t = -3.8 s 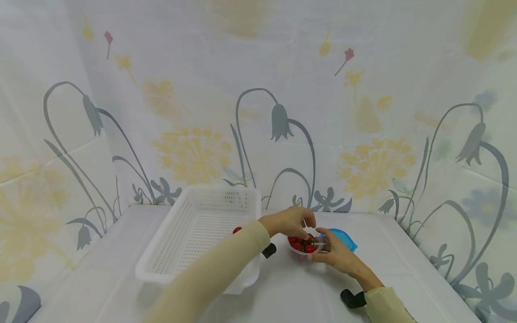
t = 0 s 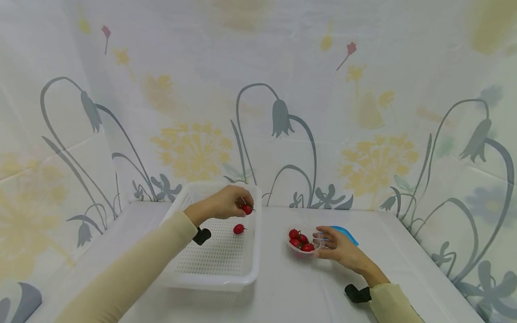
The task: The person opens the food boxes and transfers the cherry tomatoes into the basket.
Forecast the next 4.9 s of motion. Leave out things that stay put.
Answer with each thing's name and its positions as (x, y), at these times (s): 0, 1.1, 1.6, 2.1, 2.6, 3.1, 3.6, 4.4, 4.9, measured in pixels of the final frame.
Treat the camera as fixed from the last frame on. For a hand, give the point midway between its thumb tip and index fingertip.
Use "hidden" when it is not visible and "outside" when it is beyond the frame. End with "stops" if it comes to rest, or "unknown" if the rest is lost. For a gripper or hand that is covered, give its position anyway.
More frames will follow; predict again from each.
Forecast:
red cherry tomato: (247, 209) (226, 224) (223, 231) stops
left hand: (251, 211) (230, 225) (229, 227) (232, 222) (248, 201) (278, 205) (303, 222) (311, 240) (313, 247)

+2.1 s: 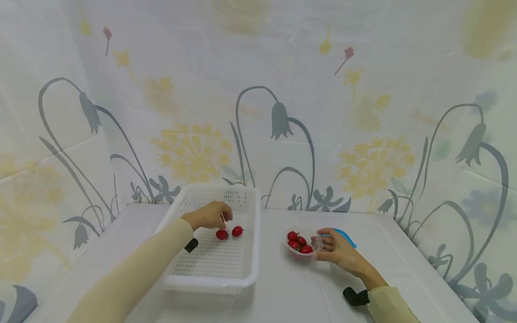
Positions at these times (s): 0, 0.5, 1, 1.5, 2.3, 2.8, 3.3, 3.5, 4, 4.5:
red cherry tomato: hidden hidden hidden hidden hidden hidden (312, 247) (312, 247) (309, 234) (289, 222)
left hand: (231, 224) (247, 202) (277, 206) (302, 224) (309, 242) (311, 249) (312, 248) (312, 248) (310, 234) (291, 223)

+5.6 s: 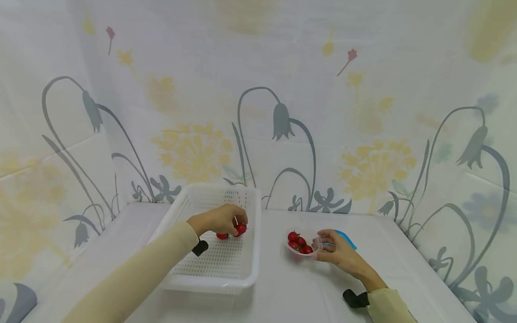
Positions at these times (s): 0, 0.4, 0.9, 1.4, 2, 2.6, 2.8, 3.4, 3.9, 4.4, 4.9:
red cherry tomato: (241, 228) (238, 237) (236, 241) stops
left hand: (244, 229) (240, 237) (239, 238) (246, 226) (284, 215) (302, 229) (304, 233) (304, 239) (307, 243) stops

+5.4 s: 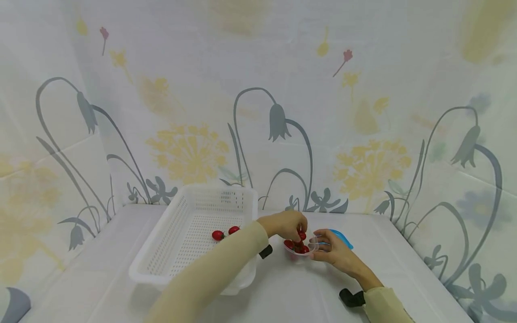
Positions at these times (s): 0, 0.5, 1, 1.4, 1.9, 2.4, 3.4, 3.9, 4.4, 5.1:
red cherry tomato: (301, 235) (290, 223) (257, 218) (239, 222) (228, 231) (226, 239) (219, 246) stops
left hand: (302, 237) (293, 225) (261, 220) (242, 223) (230, 233) (227, 240) (227, 241) (247, 227) (279, 223) (300, 229)

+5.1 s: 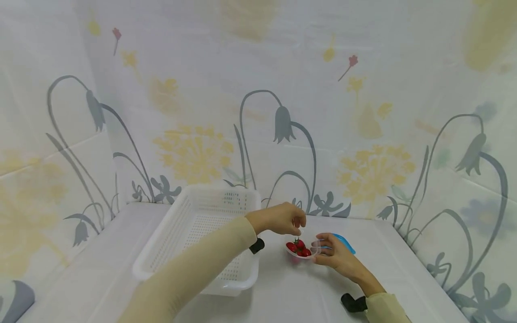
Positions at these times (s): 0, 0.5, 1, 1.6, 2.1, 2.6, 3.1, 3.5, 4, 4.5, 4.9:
left hand: (303, 231) (309, 242) (300, 248) (301, 251) (302, 250) (299, 251) (299, 251) (297, 250) (295, 252) (298, 253) (302, 254)

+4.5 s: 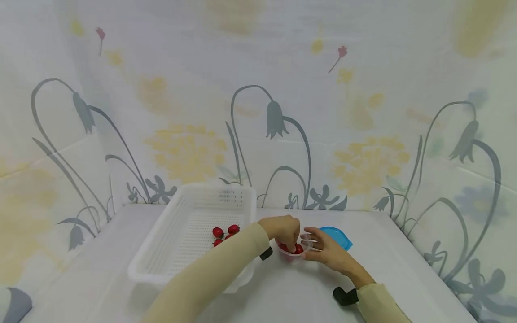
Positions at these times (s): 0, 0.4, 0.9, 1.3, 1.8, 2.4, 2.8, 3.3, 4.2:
red cherry tomato: hidden hidden hidden hidden (290, 232) (244, 219) (227, 228) (216, 235) (217, 239)
left hand: (295, 248) (298, 249) (299, 250) (297, 251) (293, 235) (249, 222) (231, 229) (220, 235) (224, 232)

